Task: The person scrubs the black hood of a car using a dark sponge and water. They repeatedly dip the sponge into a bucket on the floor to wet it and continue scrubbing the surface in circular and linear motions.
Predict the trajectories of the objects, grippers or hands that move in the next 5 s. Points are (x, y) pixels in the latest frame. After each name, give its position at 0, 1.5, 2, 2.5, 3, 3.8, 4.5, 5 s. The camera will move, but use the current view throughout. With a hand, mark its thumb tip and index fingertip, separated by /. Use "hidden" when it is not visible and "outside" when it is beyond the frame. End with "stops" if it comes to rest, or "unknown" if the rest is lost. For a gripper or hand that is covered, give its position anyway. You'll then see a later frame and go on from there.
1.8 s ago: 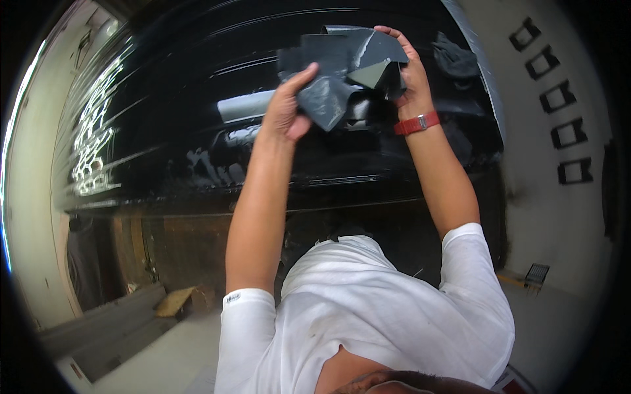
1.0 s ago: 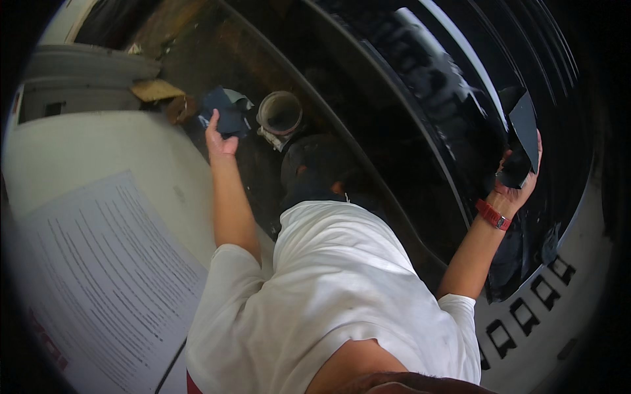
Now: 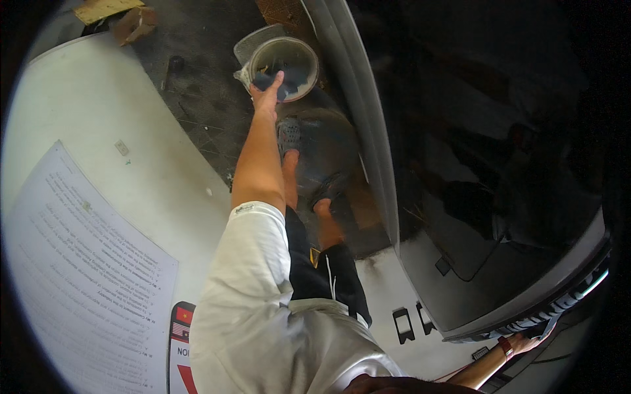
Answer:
dark gray sandpaper sheet: (548, 328) (510, 306) (516, 304) (525, 312) (524, 348) (530, 309) (530, 301) (535, 306)
left hand: (279, 73)/(252, 80) (551, 302)/(546, 295) (549, 305)/(548, 296) (545, 310)/(545, 300) (550, 307)/(547, 296) (549, 309)/(545, 301) (529, 309)/(540, 296) (539, 306)/(540, 306)
right hand: (548, 328)/(554, 317) (527, 314)/(526, 301) (514, 309)/(520, 306) (519, 316)/(529, 314) (521, 349)/(532, 350) (534, 314)/(548, 307) (530, 306)/(539, 295) (530, 313)/(534, 309)

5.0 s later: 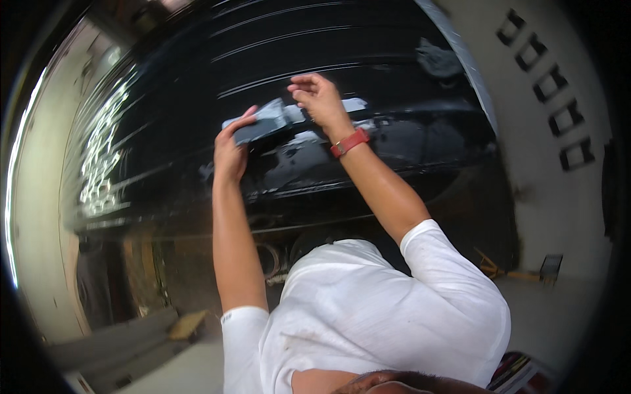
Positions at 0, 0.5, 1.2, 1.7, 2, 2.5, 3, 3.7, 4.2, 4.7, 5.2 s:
dark gray sandpaper sheet: (258, 123) (206, 233) (211, 272) (264, 300) (275, 291) (292, 275) (290, 280) (161, 257) (190, 133) (314, 83) (444, 78)
dark gray cloth: (438, 60) (431, 61) (207, 273) (256, 264) (270, 255) (279, 244) (247, 276) (155, 162) (175, 146) (204, 112) (227, 123)
left hand: (248, 126)/(253, 116) (218, 257)/(201, 232) (206, 267)/(204, 260) (263, 300)/(258, 298) (290, 270)/(284, 266) (292, 276)/(290, 270) (296, 282)/(288, 276) (156, 258)/(149, 250) (175, 158)/(168, 143) (219, 110)/(206, 104) (214, 134)/(202, 116)
right hand: (295, 90)/(295, 81) (418, 62)/(426, 49) (181, 270)/(190, 264) (238, 265)/(245, 261) (261, 259)/(261, 251) (287, 259)/(284, 252) (246, 278)/(247, 274) (140, 171)/(143, 144) (202, 139)/(204, 127) (301, 103)/(308, 77) (419, 85)/(419, 67)

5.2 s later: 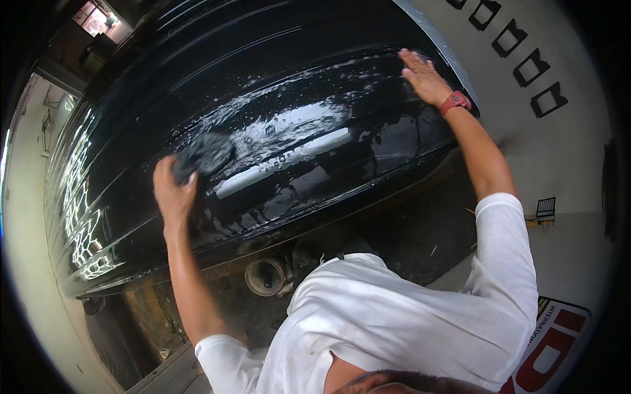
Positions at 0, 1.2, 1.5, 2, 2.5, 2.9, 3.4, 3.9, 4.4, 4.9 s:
dark gray sandpaper sheet: (416, 61) (284, 89) (168, 153) (255, 106) (380, 70) (428, 69) (418, 64) (417, 51) (414, 41) (315, 89)
dark gray cloth: (203, 156) (142, 200) (144, 196) (148, 161) (197, 151) (194, 152) (189, 158) (187, 160) (188, 156) (190, 155)
left hand: (193, 171)/(176, 156) (139, 207)/(128, 206) (146, 199)/(133, 198) (154, 164)/(145, 153) (201, 153)/(189, 143) (195, 154)/(182, 145) (189, 158)/(178, 149) (187, 160)/(177, 150) (188, 157)/(178, 147) (188, 154)/(178, 145)
right hand: (392, 72)/(388, 54) (281, 110)/(266, 91) (181, 171)/(171, 150) (239, 132)/(242, 110) (356, 75)/(367, 59) (388, 66)/(400, 54) (402, 67)/(411, 53) (406, 59)/(406, 44) (402, 50)/(403, 37) (303, 110)/(310, 81)

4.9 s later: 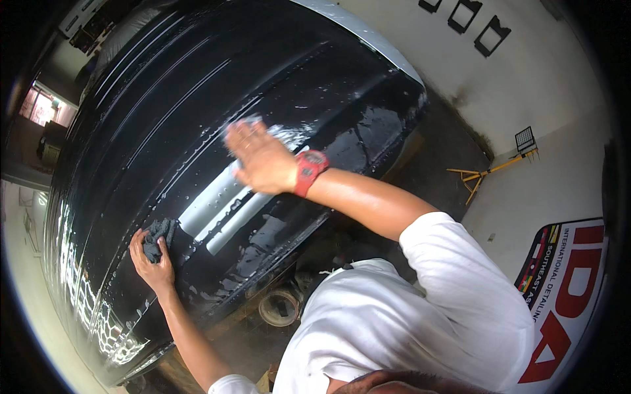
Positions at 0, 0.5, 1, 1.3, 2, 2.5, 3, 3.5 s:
dark gray sandpaper sheet: (247, 131) (258, 116) (275, 96) (333, 50) (273, 85) (342, 44) (294, 67) (217, 126)
right hand: (243, 158)/(240, 125) (259, 137)/(248, 117) (280, 112)/(273, 101) (318, 65)/(320, 61) (277, 102)/(268, 83) (328, 53)/(328, 50) (290, 89)/(290, 85) (224, 148)/(218, 133)

